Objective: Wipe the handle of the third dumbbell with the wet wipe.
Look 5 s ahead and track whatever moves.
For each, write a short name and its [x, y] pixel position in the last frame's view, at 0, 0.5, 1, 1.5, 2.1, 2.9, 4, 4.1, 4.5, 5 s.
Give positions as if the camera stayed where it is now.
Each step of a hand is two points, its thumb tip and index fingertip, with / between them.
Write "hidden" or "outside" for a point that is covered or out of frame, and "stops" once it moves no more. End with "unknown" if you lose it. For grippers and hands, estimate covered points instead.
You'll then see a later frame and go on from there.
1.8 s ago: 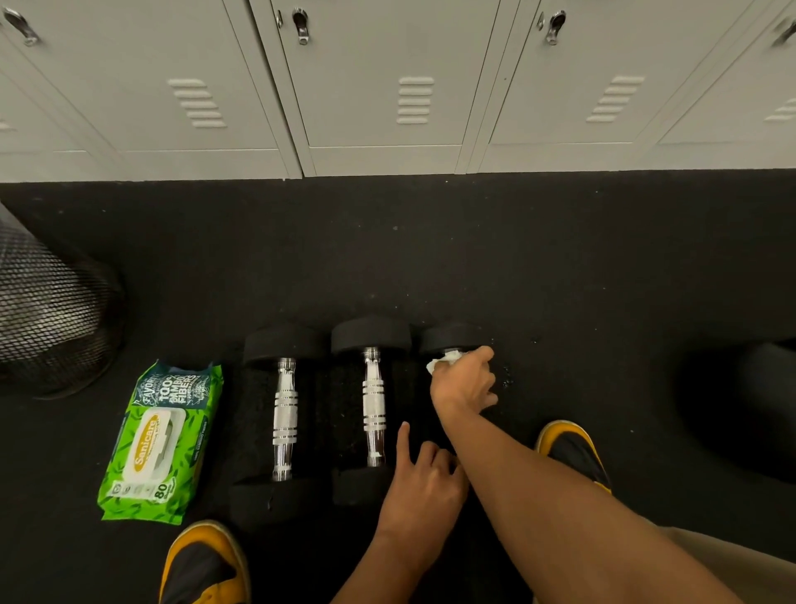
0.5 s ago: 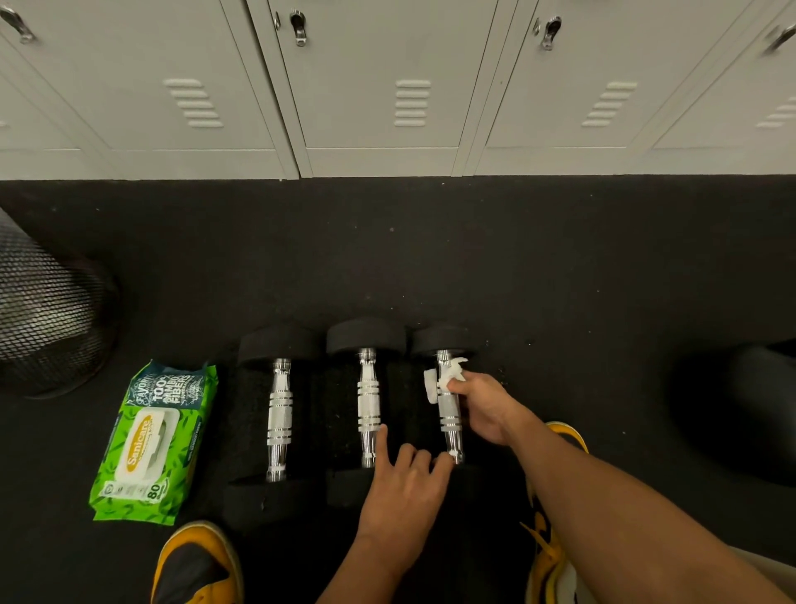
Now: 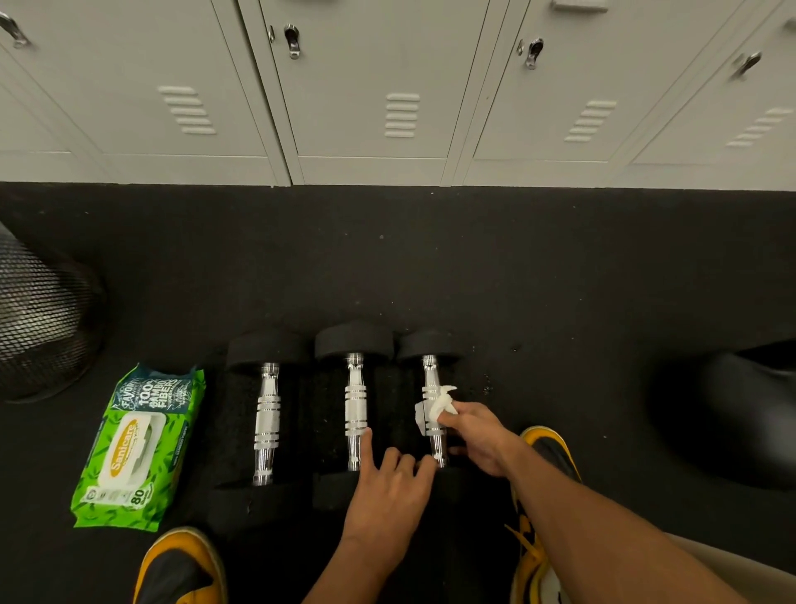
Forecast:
crumpled white wet wipe: [437, 405] [444, 426] [445, 439] [437, 434] [460, 390] [436, 399] [358, 399] [359, 413] [360, 446] [279, 389]
left hand: [404, 511]/[417, 468] [405, 497]/[420, 454] [401, 494]/[422, 447] [405, 495]/[424, 446] [404, 515]/[420, 466] [395, 516]/[412, 472] [373, 558]/[384, 490] [375, 550]/[384, 490] [363, 523]/[377, 473] [285, 556]/[290, 502]
right hand: [434, 415]/[424, 409] [439, 442]/[435, 443] [439, 458]/[453, 456] [437, 449]/[454, 421] [458, 403]/[456, 405] [434, 406]/[433, 422] [360, 404]/[363, 423] [362, 417]/[368, 436] [361, 454]/[373, 474] [279, 395]/[287, 406]

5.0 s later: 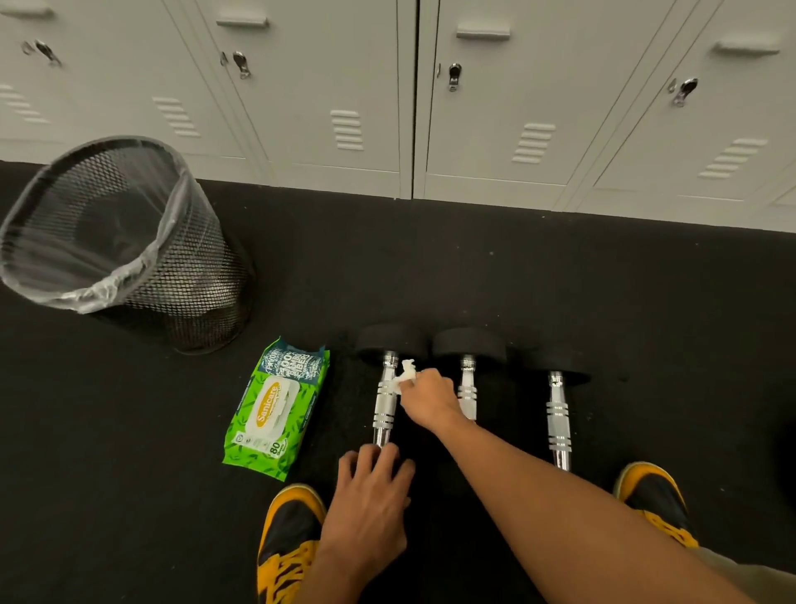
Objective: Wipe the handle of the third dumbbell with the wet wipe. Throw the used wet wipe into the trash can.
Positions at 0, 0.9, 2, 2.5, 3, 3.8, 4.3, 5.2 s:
crumpled white wet wipe: [403, 376] [386, 439] [471, 398] [472, 306] [241, 219] [16, 246] [29, 210] [36, 205]
left hand: [405, 525]/[411, 478] [404, 508]/[410, 484] [445, 415]/[430, 375] [416, 322]/[389, 260] [64, 266]/[46, 209] outside outside outside
right hand: [404, 382]/[408, 393] [374, 443]/[397, 448] [474, 406]/[468, 391] [489, 311]/[478, 289] [244, 220]/[242, 193] outside/[24, 209] [18, 198]/[38, 176] [37, 212]/[42, 190]

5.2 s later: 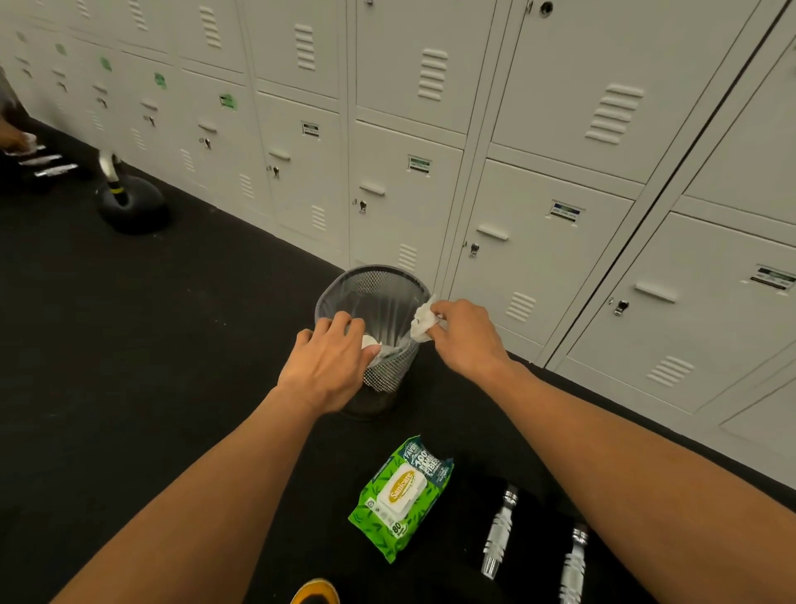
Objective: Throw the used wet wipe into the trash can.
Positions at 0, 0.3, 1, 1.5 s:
crumpled white wet wipe: [424, 320] [410, 313] [397, 302] [391, 296]
left hand: [377, 343]/[362, 325] [370, 331]/[357, 319] [358, 319]/[348, 310] [347, 311]/[338, 306]
right hand: [428, 325]/[426, 313] [415, 319]/[414, 304] [403, 305]/[402, 293] [396, 302]/[396, 291]

